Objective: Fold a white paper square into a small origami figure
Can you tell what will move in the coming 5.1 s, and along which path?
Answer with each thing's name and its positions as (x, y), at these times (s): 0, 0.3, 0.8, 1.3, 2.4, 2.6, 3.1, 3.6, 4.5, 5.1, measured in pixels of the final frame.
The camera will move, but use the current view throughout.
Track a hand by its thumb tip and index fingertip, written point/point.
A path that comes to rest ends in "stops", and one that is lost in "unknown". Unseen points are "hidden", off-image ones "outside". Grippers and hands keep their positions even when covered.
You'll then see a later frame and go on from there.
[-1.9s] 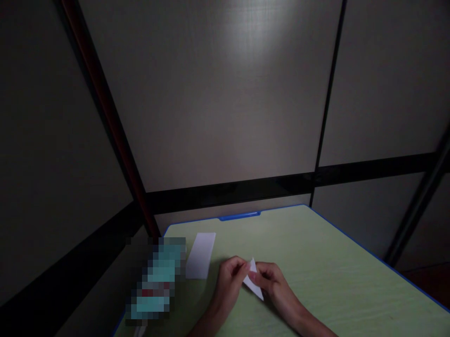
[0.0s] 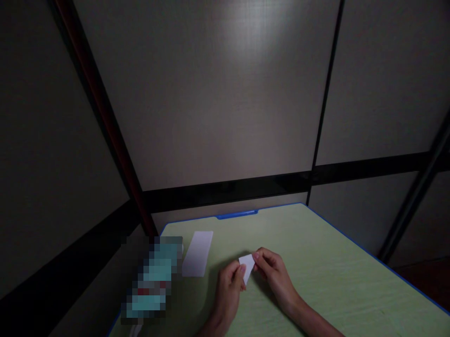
creased white origami paper: (247, 267) (250, 261) (255, 272) (255, 272) (256, 270) (252, 269) (245, 263) (248, 267) (251, 270) (247, 266)
left hand: (246, 264)/(245, 282) (250, 268)/(249, 284) (254, 277)/(250, 293) (251, 278)/(249, 294) (255, 285)/(253, 302) (250, 273)/(248, 288) (241, 262)/(236, 277) (244, 270)/(241, 254) (253, 277)/(248, 263) (241, 266)/(241, 256)
right hand: (253, 253)/(256, 268) (257, 252)/(259, 267) (250, 261)/(253, 272) (251, 261)/(253, 270) (256, 253)/(266, 268) (253, 255)/(264, 272) (252, 256)/(258, 272) (252, 260)/(264, 273) (252, 259)/(264, 275) (256, 252)/(263, 265)

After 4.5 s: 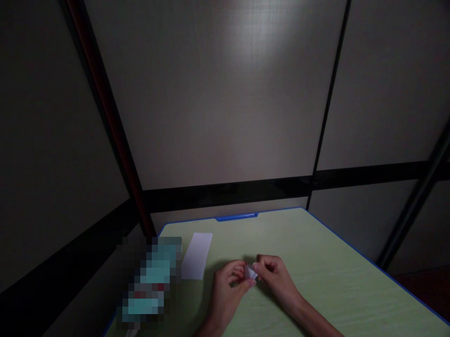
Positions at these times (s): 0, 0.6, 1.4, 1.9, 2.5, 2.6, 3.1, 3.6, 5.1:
creased white origami paper: (251, 273) (247, 269) (242, 276) (243, 257) (242, 257) (243, 257) (247, 260) (242, 265) (243, 265)
left hand: (253, 281)/(248, 266) (240, 269)/(241, 259) (239, 260)/(239, 266) (236, 259)/(236, 252) (240, 265)/(241, 250) (242, 268)/(242, 250) (244, 267)/(244, 254) (232, 253)/(237, 269) (236, 259)/(236, 268)
right hand: (252, 263)/(264, 279) (256, 255)/(263, 269) (248, 264)/(253, 276) (247, 267)/(247, 277) (250, 267)/(251, 274) (250, 267)/(252, 274) (249, 272)/(258, 280) unknown

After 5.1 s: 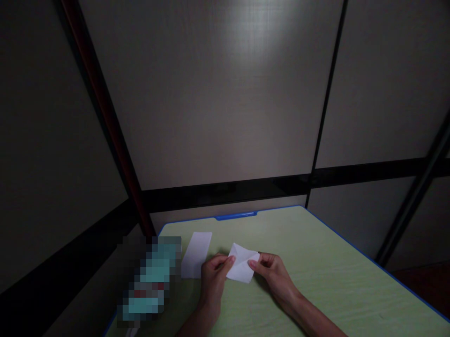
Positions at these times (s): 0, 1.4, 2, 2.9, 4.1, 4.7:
creased white origami paper: (242, 263) (242, 254) (232, 269) (240, 263) (254, 280) (256, 279)
left hand: (235, 257)/(236, 266) (237, 257)/(240, 263) (222, 250)/(220, 267) (247, 269)/(238, 261) (260, 299)/(255, 275) (263, 311)/(262, 288)
right hand: (251, 263)/(251, 269) (258, 251)/(253, 252) (247, 271)/(246, 274) (254, 259)/(262, 255) (256, 256)/(256, 243) (258, 259)/(257, 240)

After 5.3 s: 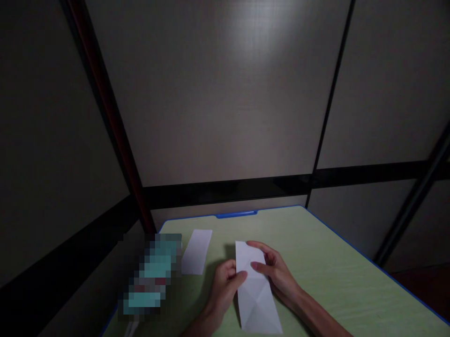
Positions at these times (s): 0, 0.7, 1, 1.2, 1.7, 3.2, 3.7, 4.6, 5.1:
left hand: (251, 272)/(249, 270) (250, 272)/(247, 271) (231, 254)/(235, 257) (232, 256)/(235, 261) (229, 254)/(234, 259) (247, 263)/(248, 261) (245, 273)/(248, 269) (247, 264)/(245, 265) (246, 260)/(255, 268)
right hand: (253, 267)/(250, 244) (253, 261)/(248, 253) (251, 261)/(248, 254) (252, 261)/(247, 254) (251, 261)/(248, 254) (248, 266)/(246, 260) (252, 258)/(252, 257) (255, 253)/(258, 262) (250, 256)/(251, 267)

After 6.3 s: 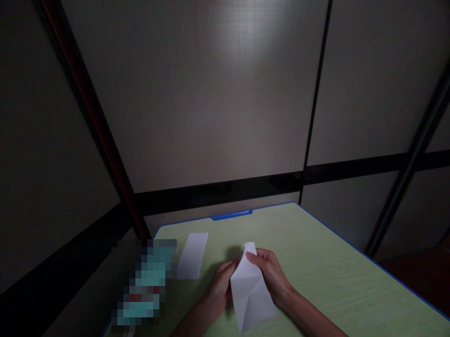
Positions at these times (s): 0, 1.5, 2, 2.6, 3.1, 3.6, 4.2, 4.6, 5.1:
left hand: (240, 260)/(243, 268) (241, 262)/(242, 266) (242, 262)/(242, 264) (240, 261)/(243, 265) (242, 261)/(241, 265) (241, 261)/(238, 268) (242, 269)/(240, 271) (240, 261)/(243, 269) (242, 262)/(238, 270)

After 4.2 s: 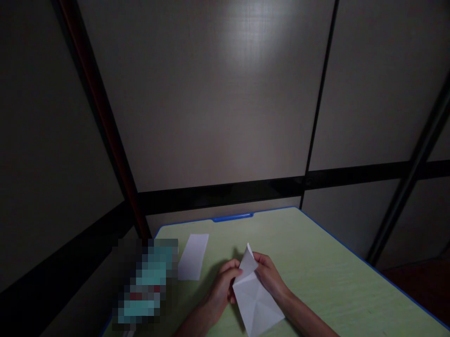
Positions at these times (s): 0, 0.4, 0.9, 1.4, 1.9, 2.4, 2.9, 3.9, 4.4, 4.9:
left hand: (243, 271)/(241, 273) (241, 263)/(244, 271) (243, 265)/(239, 272) (243, 265)/(239, 274) (244, 273)/(247, 269) (245, 272)/(248, 266) (244, 273)/(246, 268) (242, 268)/(240, 275) (242, 272)/(245, 267) unknown

